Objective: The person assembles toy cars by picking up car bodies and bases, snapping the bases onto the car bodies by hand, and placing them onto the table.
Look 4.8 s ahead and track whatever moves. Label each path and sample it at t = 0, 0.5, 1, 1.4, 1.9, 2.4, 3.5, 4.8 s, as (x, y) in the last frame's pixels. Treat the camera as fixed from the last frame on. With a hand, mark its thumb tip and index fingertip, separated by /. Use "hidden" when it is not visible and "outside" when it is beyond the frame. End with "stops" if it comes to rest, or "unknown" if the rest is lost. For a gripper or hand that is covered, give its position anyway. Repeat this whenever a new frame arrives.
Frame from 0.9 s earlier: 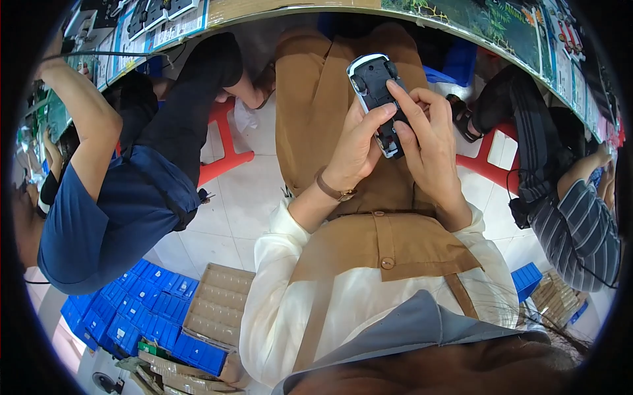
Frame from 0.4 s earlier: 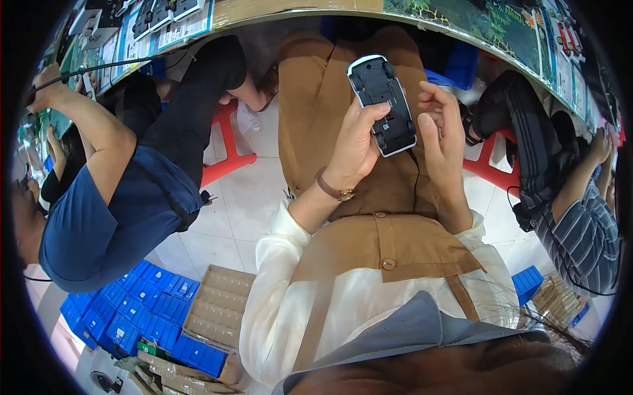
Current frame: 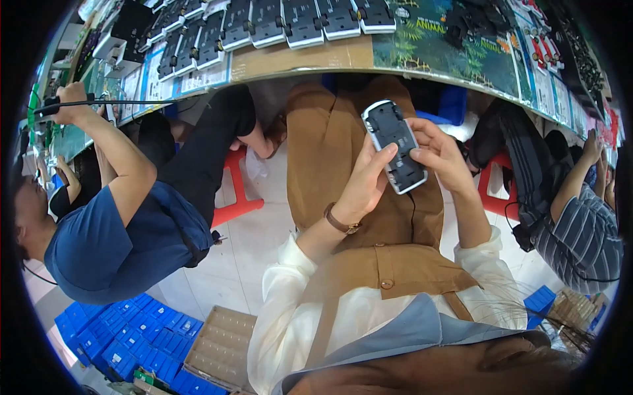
white toy car with black base: (394, 146) (425, 26) (404, 17) (370, 10) (343, 11) stops
white toy car body with red interior: hidden hidden hidden hidden hidden (542, 52) (403, 104) hidden
left hand: (391, 145)/(393, 122) (368, 135)/(378, 136) (374, 133)/(383, 134) (374, 133)/(384, 134) (364, 135)/(375, 135) (359, 134)/(369, 134) (356, 97)/(387, 73) unknown
right hand: (413, 155)/(403, 123) (439, 26)/(434, 20) (417, 12)/(414, 11) (384, 6)/(384, 5) (346, 6)/(359, 14) (497, 29)/(521, 30) (417, 147)/(449, 101) (476, 46)/(471, 39)

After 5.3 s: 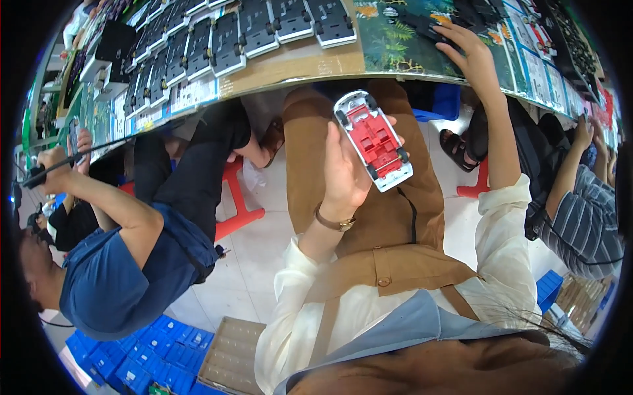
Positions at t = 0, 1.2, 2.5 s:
white toy car body with red interior: (372, 139) (357, 132) (407, 32)
black plastic car base: (427, 29) (366, 130) (404, 28)
left hand: (327, 125)/(374, 110) (324, 127)/(365, 106) (362, 124)/(371, 113)
right hand: (441, 45)/(440, 27) (374, 160)/(377, 125) (420, 29)/(412, 22)

